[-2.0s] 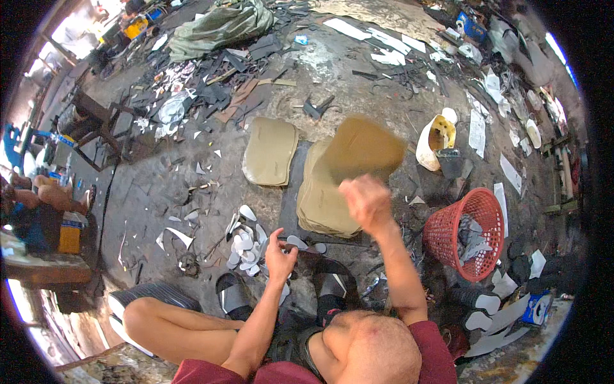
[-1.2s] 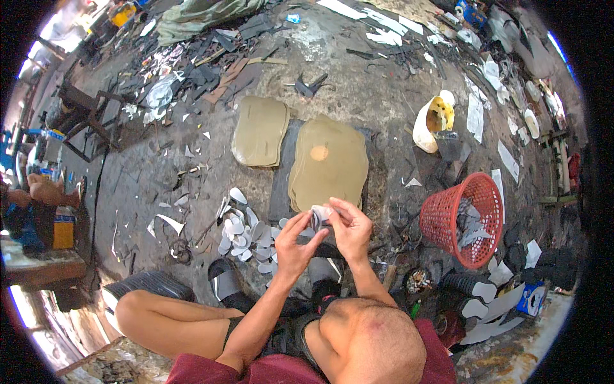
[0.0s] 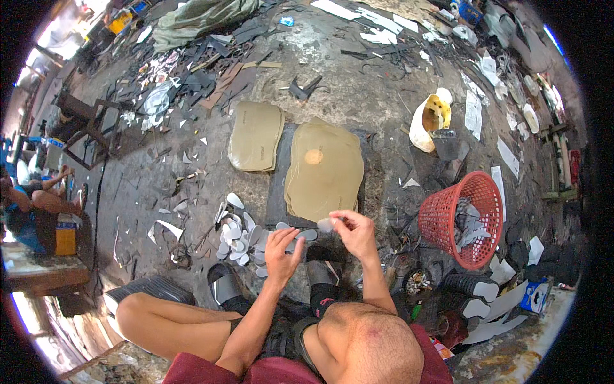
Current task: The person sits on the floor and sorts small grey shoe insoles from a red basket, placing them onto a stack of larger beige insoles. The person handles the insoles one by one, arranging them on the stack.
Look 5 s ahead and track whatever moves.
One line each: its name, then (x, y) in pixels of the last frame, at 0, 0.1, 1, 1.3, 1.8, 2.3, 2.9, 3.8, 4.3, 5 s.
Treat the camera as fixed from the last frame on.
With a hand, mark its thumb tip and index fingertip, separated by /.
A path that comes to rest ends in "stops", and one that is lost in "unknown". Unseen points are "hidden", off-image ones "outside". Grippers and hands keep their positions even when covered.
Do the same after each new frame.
beige insole sheet with white underside: (325, 173) (325, 174) (312, 162) (311, 166) (310, 170) (324, 174) (337, 224) (324, 186) (348, 170) (311, 165)
small grey oval pad: (326, 225) (320, 236) hidden hidden hidden hidden hidden hidden hidden hidden
small grey oval pad: hidden hidden hidden hidden hidden hidden hidden (316, 217) (324, 198) hidden
left hand: (300, 238)/(297, 230) (314, 245)/(312, 235) (318, 212)/(319, 200) (317, 211)/(319, 201) (317, 216)/(305, 204) (311, 206)/(292, 192) (306, 257)/(318, 240) (298, 218)/(296, 212) (319, 209)/(318, 204) (312, 213)/(315, 204)
right hand: (333, 221)/(333, 214) (326, 231)/(325, 221) (333, 201)/(333, 194) (333, 201)/(331, 196) (331, 211)/(330, 207) (345, 195)/(341, 184) (361, 230)/(360, 191) (324, 218)/(328, 203) (373, 189)/(374, 195) (327, 205)/(324, 194)

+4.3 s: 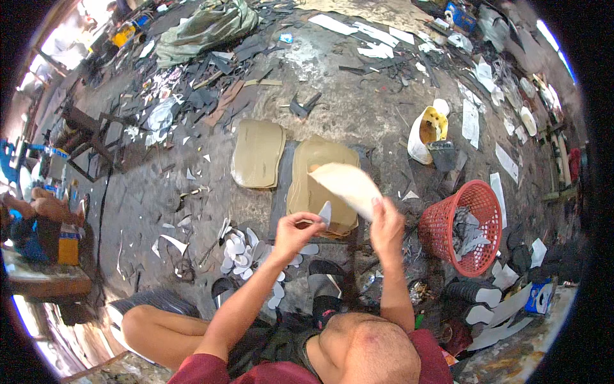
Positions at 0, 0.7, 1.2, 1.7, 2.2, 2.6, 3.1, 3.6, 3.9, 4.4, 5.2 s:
beige insole sheet with white underside: (347, 186) (311, 181) (310, 174) (311, 174) (309, 184) (333, 201) (330, 201) (258, 155) (252, 149) (249, 155) (249, 155)
beige insole sheet with white underside: hidden hidden hidden hidden hidden hidden hidden (324, 185) (324, 185) (324, 185) (385, 95)
left hand: (321, 224)/(319, 220) (314, 228)/(316, 219) (317, 223)/(320, 212) (321, 226)/(318, 218) (294, 207)/(284, 201) (318, 225)/(304, 208) (313, 230)/(304, 215) (248, 161)/(251, 156) (237, 161)/(240, 158) (266, 229)/(261, 223) (310, 254)/(307, 241)
right hand: (372, 203)/(373, 209) (328, 220)/(325, 209) (334, 213)/(333, 207) (328, 207)/(328, 204) (317, 233)/(318, 214) (344, 213)/(342, 203) (344, 223)/(342, 205) (348, 213)/(349, 199) (343, 225)/(345, 214) (337, 192)/(340, 190) (374, 159)/(370, 153)

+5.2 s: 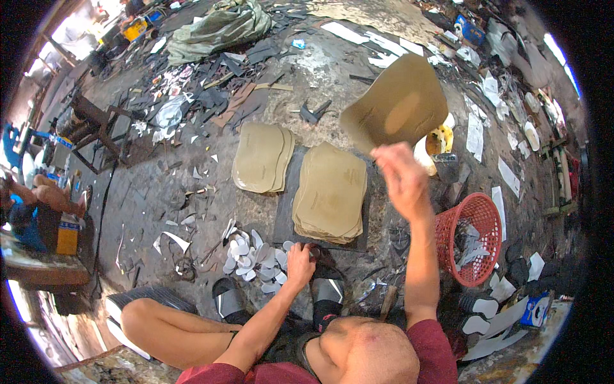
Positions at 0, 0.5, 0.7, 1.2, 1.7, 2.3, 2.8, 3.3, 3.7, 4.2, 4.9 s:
beige insole sheet with white underside: (396, 108) (330, 195) (329, 197) (329, 198) (345, 191) (345, 187) (344, 189) (350, 196) (327, 196) (321, 268) (372, 191)
small grey oval pad: hidden (300, 246) (311, 250) (295, 222) hidden hidden hidden hidden hidden (299, 279) hidden
left hand: (312, 258)/(310, 246) (302, 251)/(299, 247) (306, 260)/(307, 255) (295, 232)/(292, 222) (318, 229)/(321, 218) (319, 225)/(321, 217) (323, 233)/(322, 224) (325, 222)/(317, 205) (318, 216)/(324, 218) (292, 248)/(285, 235) (292, 254)/(293, 245)
right hand: (383, 168)/(379, 162) (322, 245)/(321, 240) (314, 245)/(312, 237) (341, 222)/(339, 215) (336, 227)/(334, 214) (337, 220)/(336, 209) (331, 225)/(334, 220) (354, 208)/(370, 194) (339, 226)/(389, 181) (349, 243)/(353, 227) (396, 229)/(397, 212)

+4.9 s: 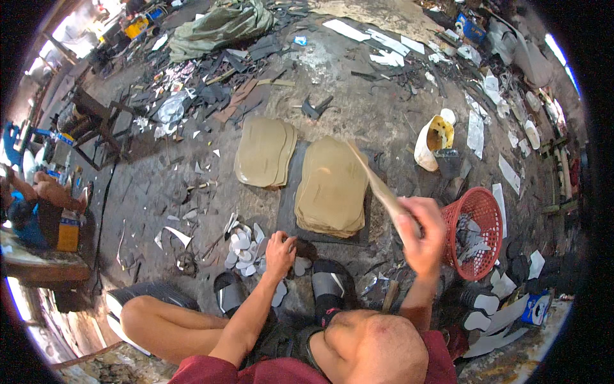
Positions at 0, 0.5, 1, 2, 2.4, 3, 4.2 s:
beige insole sheet with white underside: (374, 182) (339, 192) (363, 165) (347, 176) (343, 179) (343, 178) (264, 152)
small grey oval pad: hidden (318, 236) (329, 202) (326, 208) hidden hidden hidden
left hand: (294, 248)/(295, 240) (312, 248)/(310, 243) (324, 212)/(323, 205) (321, 221)/(322, 214) (322, 223)/(320, 211) (323, 202)/(319, 197) (243, 190)/(232, 187)
right hand: (398, 220)/(399, 204) (317, 237)/(318, 226) (370, 201)/(370, 183) (337, 206)/(338, 201) (335, 218)/(337, 214) (357, 201)/(382, 175) (327, 226)/(329, 215)

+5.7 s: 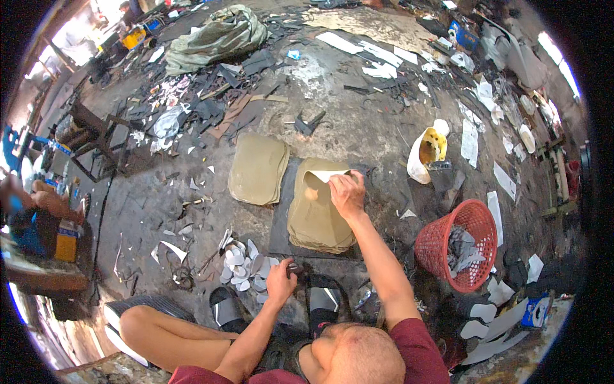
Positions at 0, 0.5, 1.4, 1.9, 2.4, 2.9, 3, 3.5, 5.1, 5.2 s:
beige insole sheet with white underside: (326, 192) (337, 218) (336, 208) (336, 206) (356, 180) (336, 202) (334, 206) (335, 199) (327, 216) (329, 234)
small grey oval pad: hidden (280, 252) (291, 255) (300, 254) (322, 219) (320, 222) (320, 222) (320, 226) hidden hidden
left hand: (292, 275)/(291, 266) (280, 256)/(277, 249) (243, 247)/(242, 240) (292, 258)/(283, 242) (319, 230)/(318, 223) (312, 238)/(312, 230) (314, 237)/(315, 228) (316, 243)/(319, 231) (318, 237)/(323, 236) (320, 257)/(322, 260)
right hand: (330, 183)/(332, 180) (358, 184)/(358, 178) (298, 263)/(297, 258) (300, 259)/(300, 246) (381, 205)/(378, 197) (331, 234)/(329, 226) (337, 226)/(336, 219) (328, 225)/(330, 219) (337, 237)/(391, 196) (329, 266)/(351, 213)

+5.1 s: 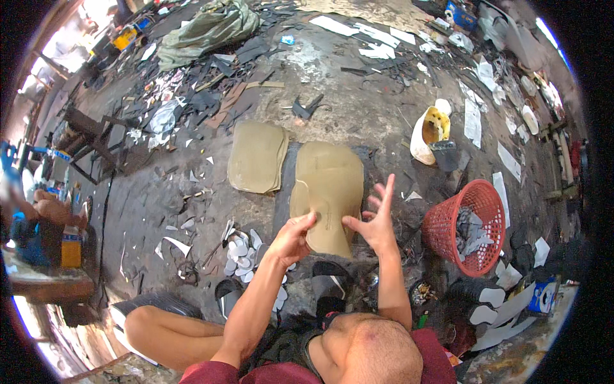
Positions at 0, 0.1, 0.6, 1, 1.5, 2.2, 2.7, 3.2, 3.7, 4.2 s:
beige insole sheet with white underside: (329, 197) (332, 215) (328, 194) (328, 192) (326, 194) (327, 194) (346, 161) (337, 181) stops
small grey oval pad: hidden hidden (232, 222) (283, 229) (279, 233) (281, 241) (320, 201) hidden hidden hidden
left hand: (321, 219)/(326, 218) (324, 241)/(326, 243) (240, 227)/(225, 219) (286, 244)/(277, 229) (282, 238)/(276, 229) (281, 244)/(274, 229) (317, 210)/(314, 203) (313, 220)/(312, 214) (316, 219)/(314, 213) (321, 229)/(315, 222)
right hand: (341, 219)/(395, 174) (334, 249)/(354, 192) (342, 192)/(371, 167) (283, 225)/(280, 215) (282, 243)/(280, 229) (286, 244)/(288, 240) (374, 197)/(374, 182) (332, 215)/(330, 203) (330, 214)/(331, 205) (330, 219)/(333, 217)

